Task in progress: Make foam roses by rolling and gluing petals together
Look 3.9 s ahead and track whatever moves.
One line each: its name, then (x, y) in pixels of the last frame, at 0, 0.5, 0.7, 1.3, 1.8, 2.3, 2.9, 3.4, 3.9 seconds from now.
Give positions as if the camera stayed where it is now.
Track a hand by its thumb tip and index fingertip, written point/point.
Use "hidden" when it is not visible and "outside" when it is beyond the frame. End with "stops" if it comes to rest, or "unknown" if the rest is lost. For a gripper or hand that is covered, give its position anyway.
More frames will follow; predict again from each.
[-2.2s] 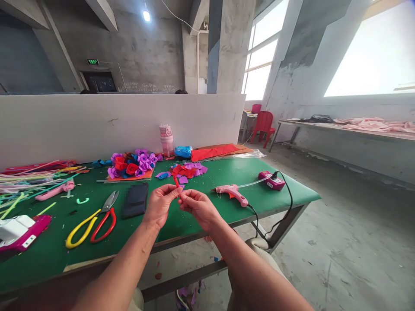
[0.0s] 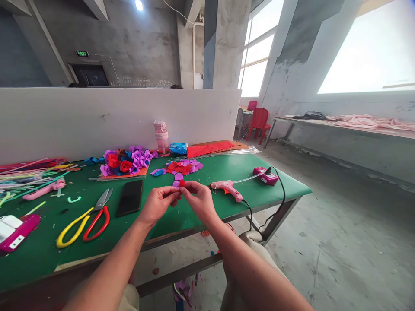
red foam bud on a thin stick: (182, 184) (182, 185) (182, 185) (173, 179) (176, 178) (170, 193) (175, 200) stops
left hand: (185, 192)/(185, 196) (184, 193)/(184, 195) (184, 193)/(183, 194) (179, 188)/(177, 188) (169, 188)/(170, 188) (153, 233)/(155, 227) (156, 220)/(157, 220) (157, 225)/(156, 223) (150, 217)/(144, 237)
right hand: (181, 188)/(178, 189) (185, 189)/(178, 190) (186, 188)/(180, 189) (172, 197)/(173, 197) (175, 193)/(176, 196) (171, 217)/(173, 217) (175, 221)/(176, 223) stops

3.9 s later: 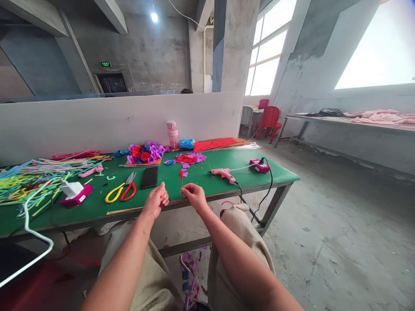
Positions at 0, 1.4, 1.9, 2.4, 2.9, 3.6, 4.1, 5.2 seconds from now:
red foam bud on a thin stick: (182, 175) (181, 176) (180, 176) (180, 177) (180, 179) (151, 175) (158, 178) (172, 182)
left hand: (165, 183)/(161, 196) (174, 209)/(170, 211) (175, 200)/(171, 202) (170, 194)/(165, 205) (178, 192)/(179, 191) (161, 185)/(160, 185) (167, 187)/(165, 188) (177, 192)/(176, 193)
right hand: (182, 189)/(182, 191) (182, 190)/(182, 192) (182, 191)/(182, 192) (182, 191)/(182, 192) (178, 193)/(179, 195) (171, 215)/(173, 219) (177, 200)/(178, 202) (176, 201)/(177, 201)

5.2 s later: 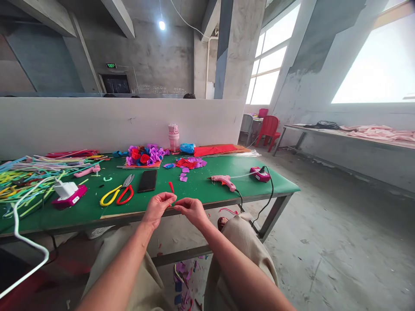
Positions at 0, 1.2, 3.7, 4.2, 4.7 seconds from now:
red foam bud on a thin stick: (172, 187) (171, 160) (165, 164) stops
left hand: (177, 197)/(175, 198) (169, 168)/(168, 172) (170, 172)/(166, 178) (169, 173)/(166, 178) (171, 168)/(173, 174)
right hand: (175, 207)/(176, 207) (202, 230)/(200, 231) (187, 170)/(186, 169) (189, 167)/(190, 169) (179, 169)/(179, 172)

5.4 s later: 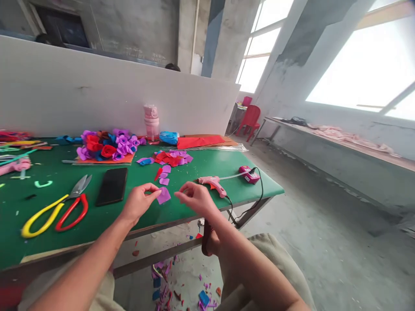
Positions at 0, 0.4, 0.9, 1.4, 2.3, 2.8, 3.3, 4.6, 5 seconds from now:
red foam bud on a thin stick: (159, 174) (168, 176) (165, 177) (167, 179) stops
purple foam petal: (163, 196) (172, 201) (168, 201) (165, 204) stops
pink hot glue gun with black cord: (212, 182) (213, 183) (196, 180) (188, 190) (177, 197) (174, 196) (172, 196) (181, 192) (175, 195)
left hand: (164, 191)/(160, 194) (175, 196)/(168, 198) (171, 197)/(165, 198) (164, 200)/(163, 201) stops
right hand: (179, 191)/(184, 194) (219, 191)/(225, 191) (204, 184)/(200, 191) (191, 196)/(194, 202) (181, 204)/(188, 209) (179, 203)/(191, 206) (179, 202)/(189, 206) (187, 198)/(192, 203) (181, 201)/(191, 206)

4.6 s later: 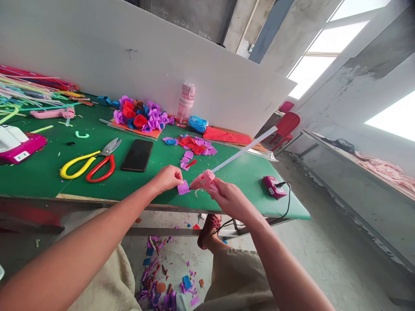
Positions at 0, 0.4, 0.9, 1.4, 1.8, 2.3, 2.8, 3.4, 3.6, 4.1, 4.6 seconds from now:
red foam bud on a thin stick: (192, 163) (192, 163) (192, 163) (192, 163) (192, 163) (192, 163) (193, 163) (186, 162) (182, 149) (179, 146) (188, 147)
purple foam petal: (184, 187) (182, 188) (183, 187) (184, 187) (184, 187) (183, 187) (184, 186) (187, 181) (189, 174) (182, 172) (196, 158)
pink hot glue gun with black cord: (205, 181) (199, 182) (201, 182) (206, 180) (205, 181) (201, 182) (206, 182) (227, 178) (229, 179) stops
left hand: (182, 183)/(180, 184) (182, 184)/(181, 184) (182, 184)/(181, 184) (183, 184)/(181, 184) (181, 183)/(181, 184) (182, 184)/(181, 185) (181, 184)/(181, 184) (190, 179)/(183, 177) (189, 172)/(183, 171) (186, 166)/(180, 168) (183, 159)/(182, 165)
right hand: (209, 188)/(212, 195) (203, 190)/(212, 198) (204, 190)/(213, 198) (210, 189)/(214, 196) (209, 189)/(214, 196) (205, 191)/(213, 199) (209, 190)/(214, 197) (230, 180)/(225, 189) (229, 179)/(231, 190) (187, 172)/(186, 176) (201, 162)/(202, 165)

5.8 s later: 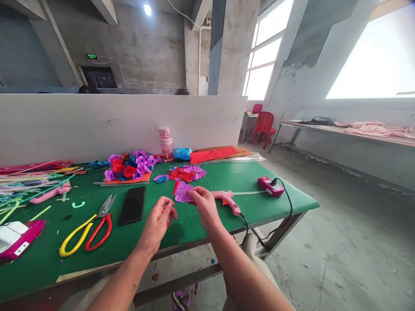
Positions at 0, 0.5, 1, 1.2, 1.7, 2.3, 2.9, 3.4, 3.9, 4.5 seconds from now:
red foam bud on a thin stick: (176, 187) (179, 190) (181, 191) stops
left hand: (175, 202)/(174, 207) (180, 206)/(179, 210) (184, 209)/(181, 211) stops

